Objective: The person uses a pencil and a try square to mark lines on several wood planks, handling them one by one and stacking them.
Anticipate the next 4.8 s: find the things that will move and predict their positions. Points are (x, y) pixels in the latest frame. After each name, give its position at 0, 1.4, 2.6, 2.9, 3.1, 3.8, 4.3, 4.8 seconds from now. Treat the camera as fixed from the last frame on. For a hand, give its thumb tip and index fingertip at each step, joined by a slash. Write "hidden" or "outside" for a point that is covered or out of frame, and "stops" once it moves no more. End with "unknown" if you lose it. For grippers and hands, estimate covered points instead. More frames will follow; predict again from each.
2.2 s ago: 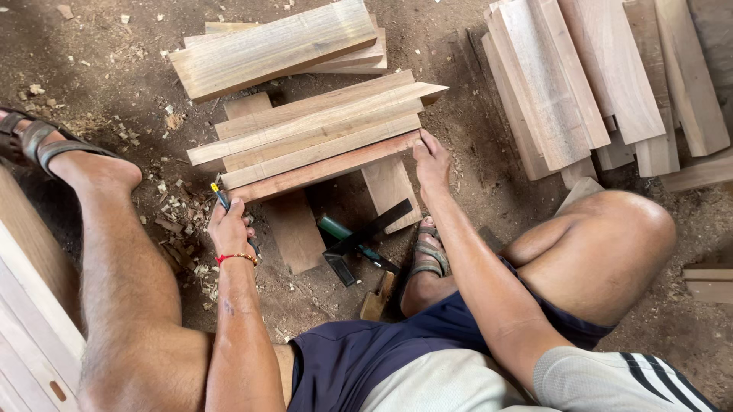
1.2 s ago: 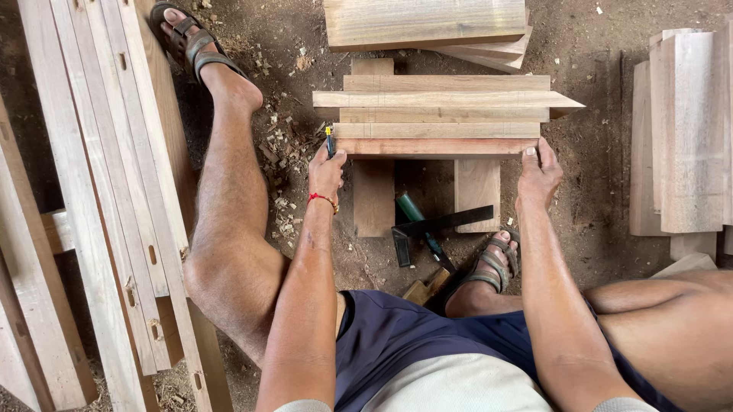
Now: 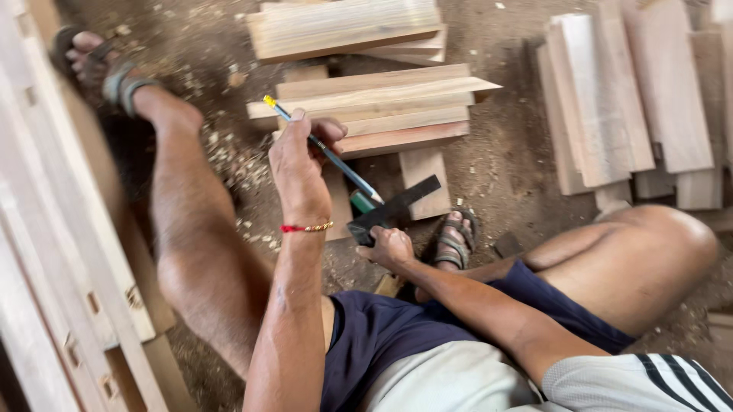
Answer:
dark pencil with yellow end: (323, 149) (473, 131) (505, 125) (530, 125) (537, 124) (516, 154) (499, 153) (476, 160)
black metal try square: (389, 209) (482, 105) (406, 102) (405, 101) (418, 102) (429, 107) stops
left hand: (294, 116)/(331, 133) (485, 129)/(482, 108) (406, 168)/(412, 136) (405, 168)/(417, 134) (408, 174)/(425, 140) (408, 174)/(434, 142) stops
right hand: (359, 250)/(376, 237) (463, 163)/(441, 156) (483, 138)/(477, 127) (520, 115)/(497, 117) (533, 109)/(503, 121) (500, 137)/(496, 132) (481, 133)/(470, 129) (458, 147)/(460, 137)

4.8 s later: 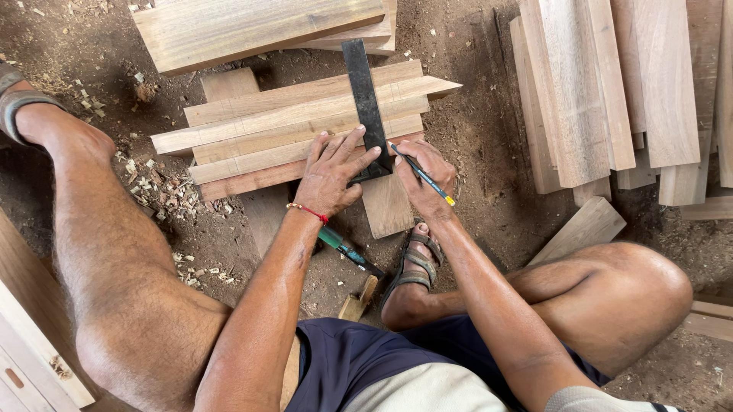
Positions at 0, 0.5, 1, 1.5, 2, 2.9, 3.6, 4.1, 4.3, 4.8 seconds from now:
dark pencil with yellow end: (421, 174) (420, 173) (422, 174) (424, 172) (420, 177) (436, 168) (429, 170) (430, 169) (431, 169) (433, 174)
right hand: (401, 158)/(402, 147) (400, 158)/(400, 147) (398, 157)/(399, 147) (400, 158)/(400, 147) (396, 160)/(396, 150) (416, 152)/(413, 144) (409, 154)/(407, 142) stops

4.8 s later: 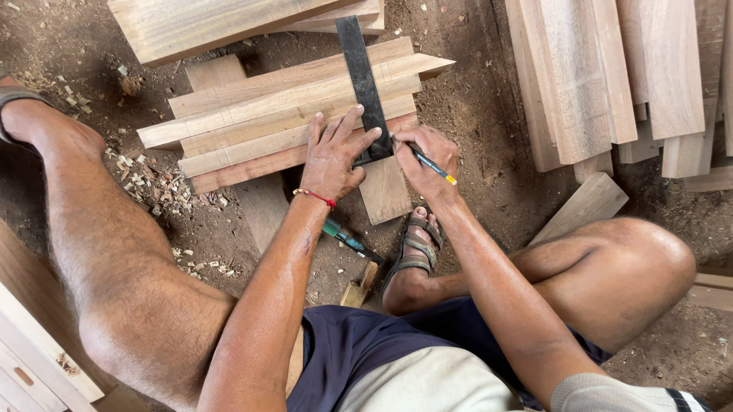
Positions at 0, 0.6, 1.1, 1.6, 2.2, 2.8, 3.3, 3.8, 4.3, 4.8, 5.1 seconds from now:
dark pencil with yellow end: (426, 161) (399, 106) (261, 194) (230, 256) (302, 253) (239, 232) (240, 227) (240, 227) (243, 224) (224, 228) (222, 227)
black metal try square: (365, 92) (328, 105) (273, 156) (247, 146) (254, 141) (253, 139) (254, 136) (252, 138) (255, 135) (254, 136) (246, 138)
left hand: (355, 173)/(378, 132) (352, 144)/(319, 105) (281, 194)/(288, 175) (228, 239)/(261, 253) (310, 245)/(309, 242) (238, 222)/(229, 200) (241, 217)/(227, 194) (241, 218)/(229, 197) (243, 212)/(237, 191) (227, 221)/(229, 207) (225, 219)/(223, 203)
right hand: (401, 144)/(399, 140) (374, 159)/(377, 161) (296, 226)/(289, 192) (300, 214)/(293, 182) (309, 200)/(299, 173) (312, 199)/(295, 174) (314, 196)/(296, 175) (313, 195)/(295, 173) (314, 196)/(299, 172) (314, 195)/(297, 172) (310, 197)/(290, 175)

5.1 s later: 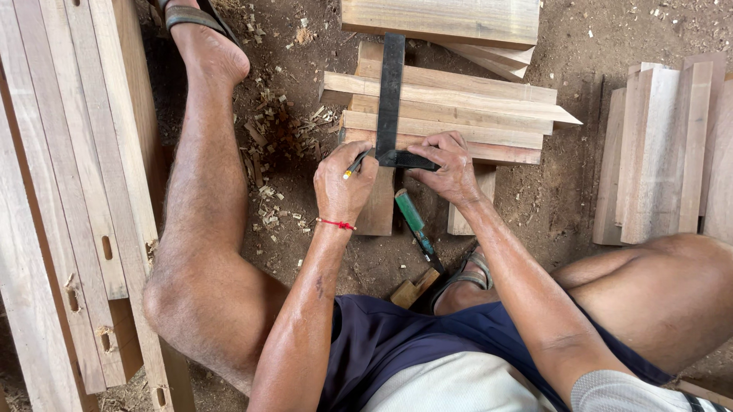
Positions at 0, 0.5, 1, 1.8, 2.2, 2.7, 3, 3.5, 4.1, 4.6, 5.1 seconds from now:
dark pencil with yellow end: (357, 162) (358, 164) (359, 161) (362, 160) (364, 162) (365, 163) (355, 184) (319, 156) (324, 156) (327, 156) (330, 156)
black metal try square: (389, 108) (388, 108) (388, 106) (386, 105) (387, 104) (387, 106) (389, 101) (354, 103) stops
left hand: (367, 156)/(367, 143) (366, 157)/(367, 141) (367, 154)/(367, 135) (368, 153)/(368, 133) (371, 152)/(370, 131) (371, 155)/(371, 135) (362, 179)/(365, 167) (328, 146)/(326, 128) (332, 149)/(332, 130) (334, 147)/(334, 129) (331, 164)/(329, 170)
right hand: (410, 177)/(410, 151) (409, 178)/(408, 150) (409, 176)/(407, 149) (408, 175)/(407, 150) (408, 174)/(407, 150) (408, 174)/(407, 151) (408, 172)/(408, 149) (378, 170)/(379, 145) stops

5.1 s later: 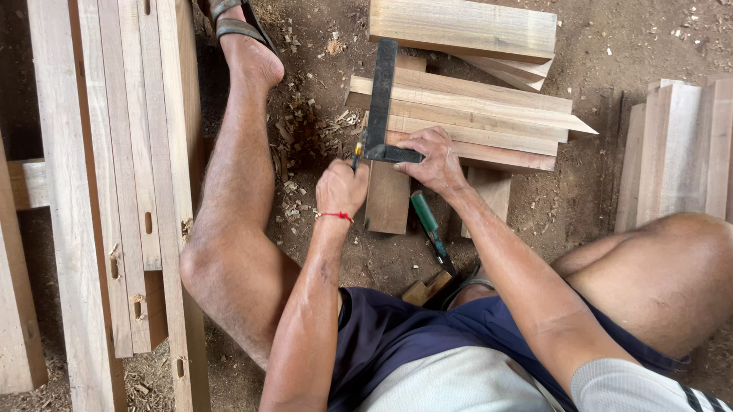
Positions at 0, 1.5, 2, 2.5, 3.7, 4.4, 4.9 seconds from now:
dark pencil with yellow end: (356, 159) (324, 65) (338, 68) (361, 80) (376, 80) (303, 41) (310, 39)
black metal try square: (379, 108) (311, 30) hidden hidden hidden outside outside
wood plank with reddish edge: (460, 150) (426, 167) (425, 168) (427, 172) (430, 173) (492, 86) outside
left hand: (356, 166)/(354, 172) outside/(306, 16) (272, 37)/(305, 30) (305, 38)/(310, 39) (339, 19)/(340, 40) outside/(305, 3) outside
right hand: (396, 172)/(398, 149) (441, 185)/(437, 158) (447, 191)/(437, 154) (444, 192)/(434, 156) (444, 197)/(431, 157) (510, 131)/(499, 71) (505, 54)/outside

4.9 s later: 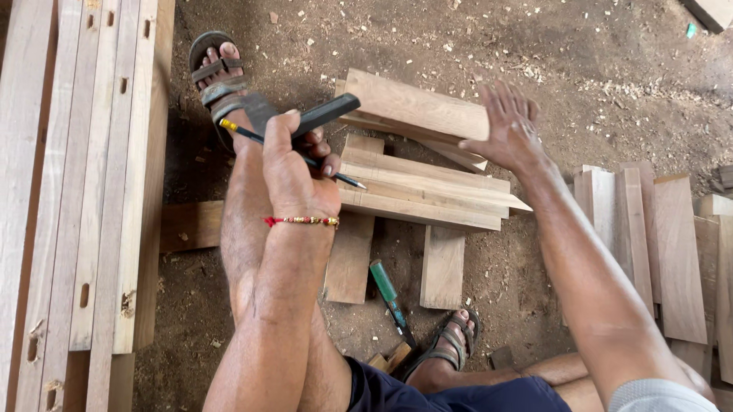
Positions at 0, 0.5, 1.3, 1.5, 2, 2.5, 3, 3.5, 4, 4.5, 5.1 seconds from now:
dark pencil with yellow end: (293, 154) (304, 142) (241, 149) (251, 154) (280, 157) (302, 159) (322, 156) (323, 153) (357, 122) (379, 142) (395, 144)
black metal try square: (309, 119) (342, 103) (283, 103) (272, 103) (303, 102) (318, 113) (339, 109) (339, 109) (355, 116) (339, 118) (332, 130)
pale brown wood plank: (636, 235) (636, 235) (636, 235) (636, 235) (636, 235) (703, 286) (661, 263) (653, 250) (730, 245) outside (581, 302)
left hand: (291, 112)/(295, 123) (318, 100)/(323, 98) (234, 107)/(232, 113) (240, 107)/(247, 115) (270, 107)/(277, 116) (298, 104)/(304, 113) (326, 96)/(329, 106) (321, 99)/(334, 100) (347, 76)/(345, 96) (418, 122)/(408, 114) (430, 125)/(438, 114)
right hand: (459, 151)/(484, 81) (627, 267)/(642, 244) (590, 296)/(630, 304) (578, 292)/(627, 300) (607, 310)/(619, 319) (637, 319)/(640, 319) (567, 276)/(576, 286) (558, 286)/(608, 280) (604, 310)/(619, 280) (676, 276)/(671, 213) (574, 383)/(469, 294)

